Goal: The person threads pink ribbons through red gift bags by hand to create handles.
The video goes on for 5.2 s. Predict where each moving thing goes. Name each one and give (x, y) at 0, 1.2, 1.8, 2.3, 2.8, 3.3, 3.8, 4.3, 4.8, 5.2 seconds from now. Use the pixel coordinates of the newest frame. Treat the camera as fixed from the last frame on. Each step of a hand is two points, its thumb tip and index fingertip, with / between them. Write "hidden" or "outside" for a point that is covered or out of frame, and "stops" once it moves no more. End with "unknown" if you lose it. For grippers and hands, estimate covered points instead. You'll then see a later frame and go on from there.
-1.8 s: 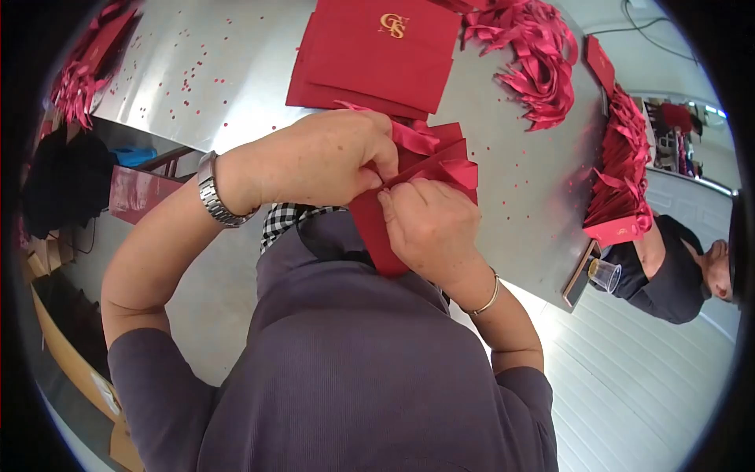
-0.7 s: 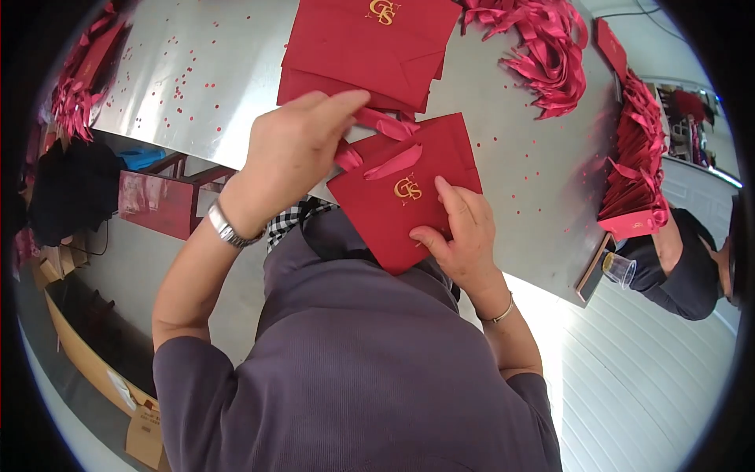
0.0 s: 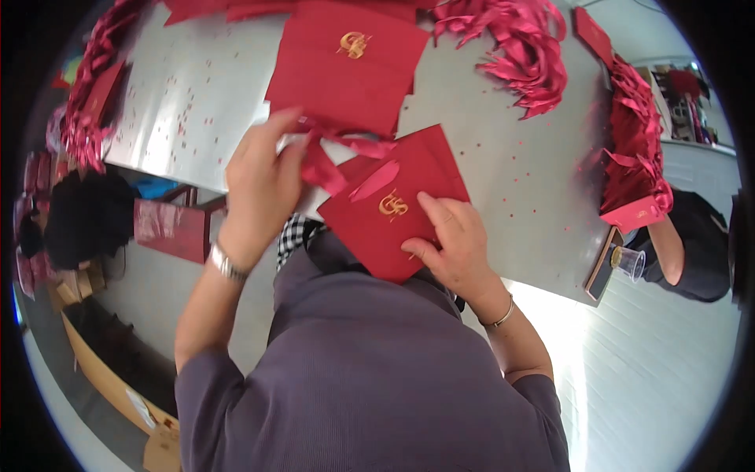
red gift bag with gold logo: (398, 206) (540, 135) (580, 42) (586, 41) stops
red gift bag with gold logo: hidden (407, 189) (398, 192) (411, 180) (398, 182) (394, 193) (401, 195) (400, 196) (397, 201) (398, 205)
pink satin ribbon: (375, 181) (532, 105) (588, 27) hidden hidden hidden hidden hidden hidden hidden
pink satin ribbon: hidden hidden hidden hidden (492, 75) (478, 112) (476, 117) (474, 116) (470, 116) (470, 109)
left hand: (299, 139)/(296, 127) (381, 198)/(388, 169) (382, 217)/(388, 192) (378, 173)/(375, 140) (369, 155)/(359, 129) (389, 164)/(390, 140) (406, 165)/(410, 146) (399, 158)/(408, 142) (399, 162)/(409, 142) (405, 163)/(416, 150)
right hand: (406, 247)/(421, 195) (565, 171)/(555, 158) (591, 72)/(595, 80) (524, 109)/(526, 92) (486, 87)/(485, 83) (434, 172)/(439, 152) (429, 160)/(434, 157) (433, 160)/(440, 165) (434, 173)/(437, 181) (430, 154)/(434, 144)

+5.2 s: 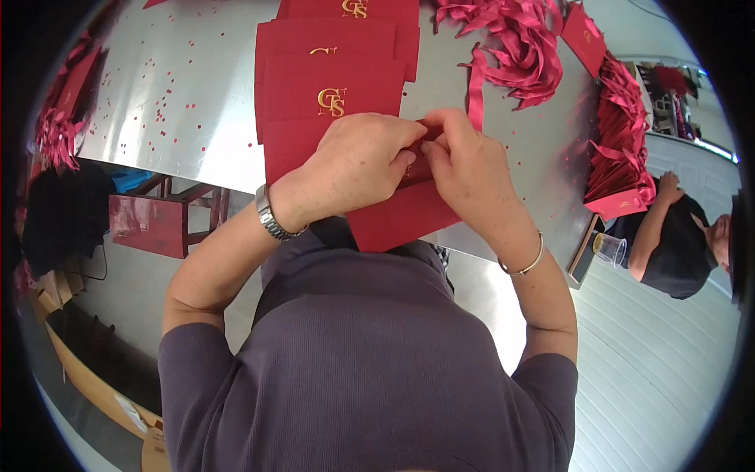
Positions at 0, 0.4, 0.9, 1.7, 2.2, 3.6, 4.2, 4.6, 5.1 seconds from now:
red gift bag with gold logo: (399, 191) (391, 192) (400, 190) (415, 193) (412, 193) (397, 198) (402, 191) stops
pink satin ribbon: (475, 100) (474, 105) (443, 152) (456, 172) (488, 183) (448, 162) (450, 156) (447, 155) (451, 160)
left hand: (409, 150)/(419, 137) (419, 142)/(423, 139) (354, 114)/(365, 86) (364, 149)/(373, 130) (369, 152)/(379, 134) (362, 166)/(364, 152) (362, 160)/(367, 145) (362, 155)/(371, 143) (356, 160)/(358, 146)
right hand: (433, 141)/(437, 132) (429, 163)/(443, 143) (429, 164)/(446, 140) (524, 234)/(530, 226) (601, 266)/(594, 233) (387, 163)/(392, 164) (392, 165)/(399, 169) (394, 164)/(398, 165) (381, 162)/(386, 159)

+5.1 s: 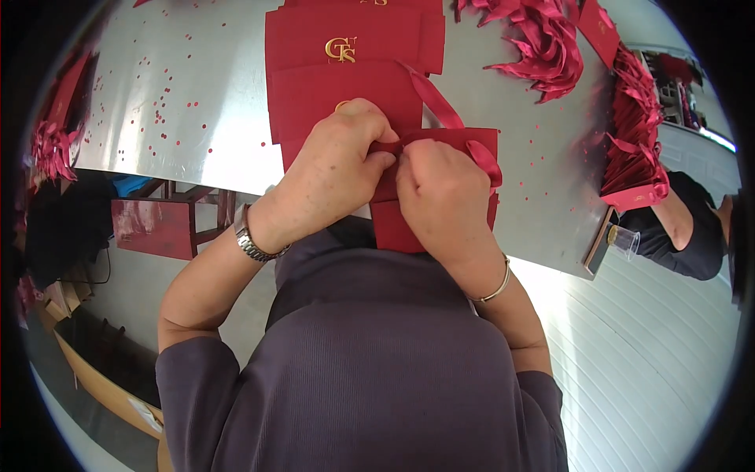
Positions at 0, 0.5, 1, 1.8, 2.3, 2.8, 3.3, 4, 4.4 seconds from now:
red gift bag with gold logo: (427, 190) (430, 190) (447, 191) (438, 180) (425, 175) (442, 196) (449, 204) (423, 208) (423, 195)
pink satin ribbon: (481, 157) (485, 154) (492, 165) (468, 186) (441, 142) (449, 160) (445, 163) (423, 157) (425, 147)
left hand: (380, 156)/(383, 142) (391, 141)/(399, 131) (401, 150)/(407, 144) (382, 131)/(391, 129) (357, 3)/outside (429, 146)/(429, 140) (432, 157)/(432, 155) (401, 158)/(402, 149) (393, 148)/(410, 136)
right hand: (407, 159)/(413, 156) (405, 164)/(423, 149) (406, 179)/(429, 143) (442, 229)/(499, 188) (432, 218)/(485, 159) (469, 113)/(476, 101) (466, 96)/(468, 104) (452, 151)/(479, 118) (443, 158)/(470, 127)

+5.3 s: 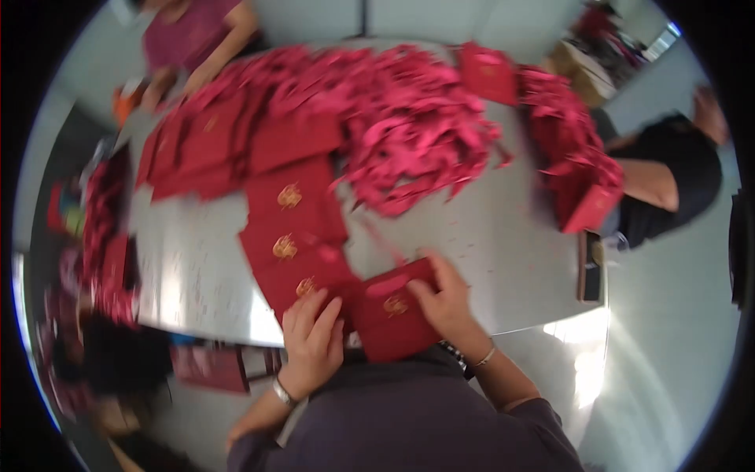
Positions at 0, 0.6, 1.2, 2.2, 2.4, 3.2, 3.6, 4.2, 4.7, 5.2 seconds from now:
red gift bag with gold logo: (398, 312) (427, 270) (412, 278) (411, 278) (413, 280) (439, 248) (438, 248) (428, 268) (423, 269) (400, 302)
pink satin ribbon: (387, 286) (447, 236) (420, 251) (413, 249) (417, 251) (458, 209) (456, 212) (444, 236) (429, 233) (368, 245)
stack of flat red gift bags: (297, 262) (263, 235) (273, 240) (270, 251) stops
left hand: (339, 324)/(337, 299) (279, 259)/(274, 227) (299, 290)/(272, 256) (293, 310)/(266, 292) (279, 315)/(267, 297) (286, 305)/(272, 290) (286, 307)/(270, 300) (292, 310)/(281, 294) (282, 310)/(270, 291) (351, 303)/(342, 279)
right hand: (412, 283)/(425, 251) (472, 248)/(474, 227) (441, 258)/(442, 237) (437, 258)/(435, 238) (446, 259)/(445, 243) (485, 233)/(478, 220) (481, 233)/(476, 220) (471, 248)/(467, 238) (465, 241)/(464, 230) (361, 307)/(358, 273)

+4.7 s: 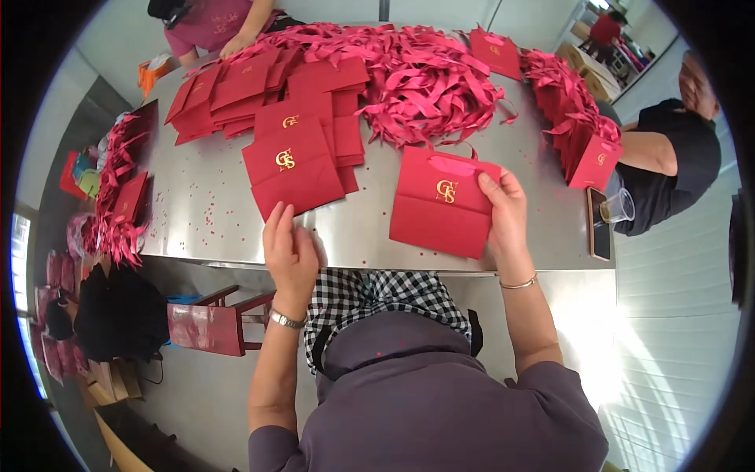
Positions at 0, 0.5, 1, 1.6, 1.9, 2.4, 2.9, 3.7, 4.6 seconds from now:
red gift bag with gold logo: (444, 202) (420, 222) (419, 229) (395, 252) (387, 251) (384, 256) (385, 260) (383, 267) (378, 265)
pink satin ribbon: (451, 166) (393, 166) (376, 166) (381, 175) (374, 177) (381, 186) (382, 190) (385, 192) (379, 179)
pink satin ribbon: hidden hidden (449, 144) (484, 176) (483, 172) (464, 198) (465, 194) (466, 189) (453, 193)
left hand: (300, 230)/(292, 207) (372, 218)/(366, 195) (405, 217)/(391, 191) (384, 225)/(382, 210) (384, 220)/(378, 208) (381, 225)/(383, 216) (383, 228)/(385, 218) (387, 230)/(390, 223) (374, 209)/(385, 206)
right hand: (485, 175)/(483, 166) (382, 223)/(381, 192) (469, 160)/(469, 154) (384, 151)/(386, 145) (397, 146)/(400, 142) (404, 224)/(408, 225) (401, 225)/(409, 229) (406, 226)/(414, 228) (392, 237)/(399, 213)

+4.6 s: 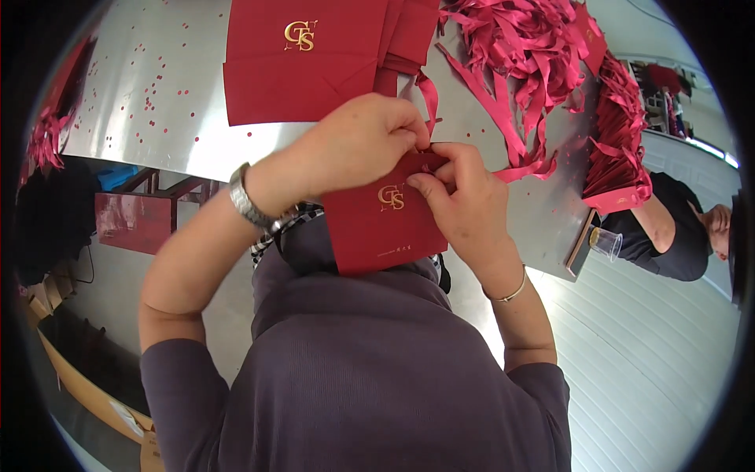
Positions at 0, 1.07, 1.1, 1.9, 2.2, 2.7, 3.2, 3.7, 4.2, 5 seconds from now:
pink satin ribbon: (427, 100) (385, 136) (387, 134) (398, 136) (389, 143) (406, 122) (381, 134) (388, 130) (393, 130) (387, 133)
pink satin ribbon: (514, 173) (445, 186) (443, 185) (476, 218) (478, 217) (444, 174) (373, 167) (370, 158) (373, 161) (354, 156)
left hand: (405, 137)/(417, 135) (373, 89)/(387, 78) (370, 104)/(382, 92) (356, 171)/(366, 154) (349, 182)/(358, 168) (348, 171)/(351, 157) (350, 175)/(348, 158) (345, 169)/(344, 154) (346, 172)/(345, 155) (328, 171)/(327, 157)
right hand: (412, 180)/(436, 155) (417, 190)/(435, 162) (418, 191)/(435, 162) (532, 327)/(549, 274) (513, 329)/(550, 269) (371, 224)/(371, 200) unknown

